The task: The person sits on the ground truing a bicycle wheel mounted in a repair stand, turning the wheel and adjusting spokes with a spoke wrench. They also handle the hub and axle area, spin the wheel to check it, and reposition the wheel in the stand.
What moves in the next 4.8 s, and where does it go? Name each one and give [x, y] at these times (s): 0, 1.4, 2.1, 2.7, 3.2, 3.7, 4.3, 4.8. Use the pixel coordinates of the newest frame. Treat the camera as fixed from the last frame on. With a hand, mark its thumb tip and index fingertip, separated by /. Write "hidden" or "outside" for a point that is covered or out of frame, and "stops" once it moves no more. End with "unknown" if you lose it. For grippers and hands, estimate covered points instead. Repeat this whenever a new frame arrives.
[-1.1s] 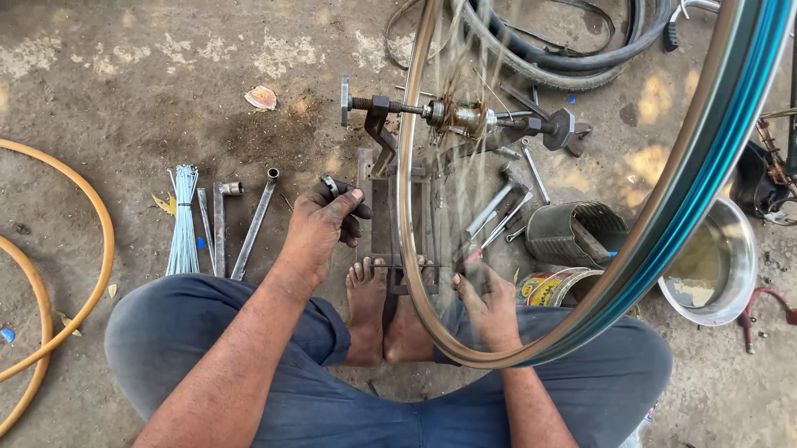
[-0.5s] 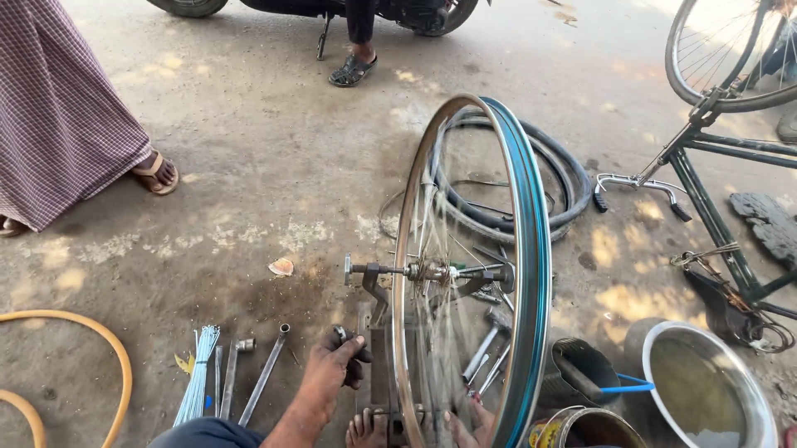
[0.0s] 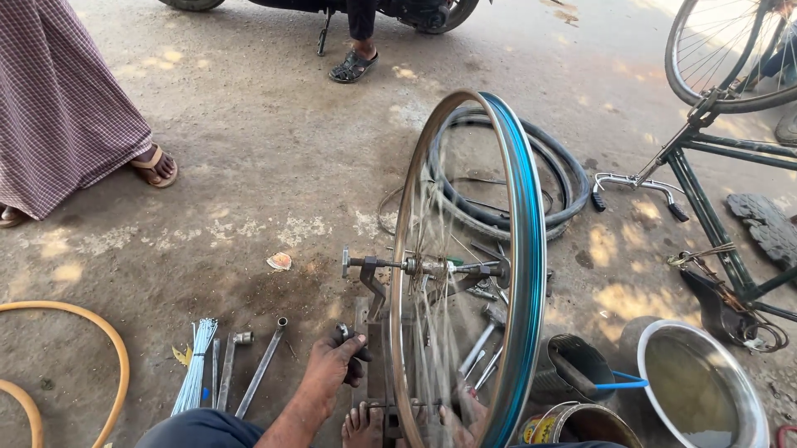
bicycle wheel with blue rim: [461, 269] [488, 289] [496, 295] [420, 340] [385, 333] [368, 332] stops
small round metal spoke wrench: [342, 330] [366, 335] [361, 340] [328, 342] [334, 430] [322, 447] outside outside
left hand: [360, 338]/[361, 345] [384, 346]/[382, 349] [379, 340]/[380, 354] [339, 346]/[353, 346] [349, 440]/[361, 434] outside/[351, 441] outside outside
right hand: [434, 400]/[441, 386] [449, 422]/[455, 417] [480, 355]/[491, 351] [419, 385]/[415, 382] [425, 390]/[424, 387] [407, 405]/[426, 399] stops

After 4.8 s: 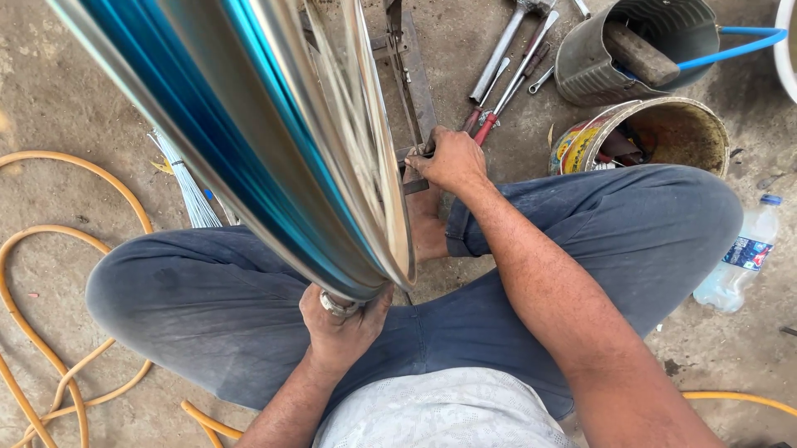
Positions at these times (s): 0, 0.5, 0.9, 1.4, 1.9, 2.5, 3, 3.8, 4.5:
bicycle wheel with blue rim: [274, 112] [269, 116] [270, 117] [270, 117] [276, 117] [370, 87] outside outside outside
small round metal spoke wrench: [336, 304] [341, 305] [340, 305] [341, 305] [334, 294] [324, 280] [430, 317] [395, 310] hidden
left hand: [391, 284]/[377, 278] [393, 283]/[379, 281] [394, 283]/[378, 280] [395, 284]/[379, 283] [389, 275]/[386, 271] [389, 280]/[373, 269] [438, 341]/[422, 317] [350, 360]/[352, 354] [346, 351]/[350, 327]
right hand: [409, 162]/[435, 149] [409, 163]/[435, 150] [409, 162]/[435, 150] [409, 162]/[435, 150] [408, 163]/[435, 151] [426, 141]/[445, 126] [454, 269]/[432, 278] [381, 335]/[368, 310] [358, 323]/[322, 258]

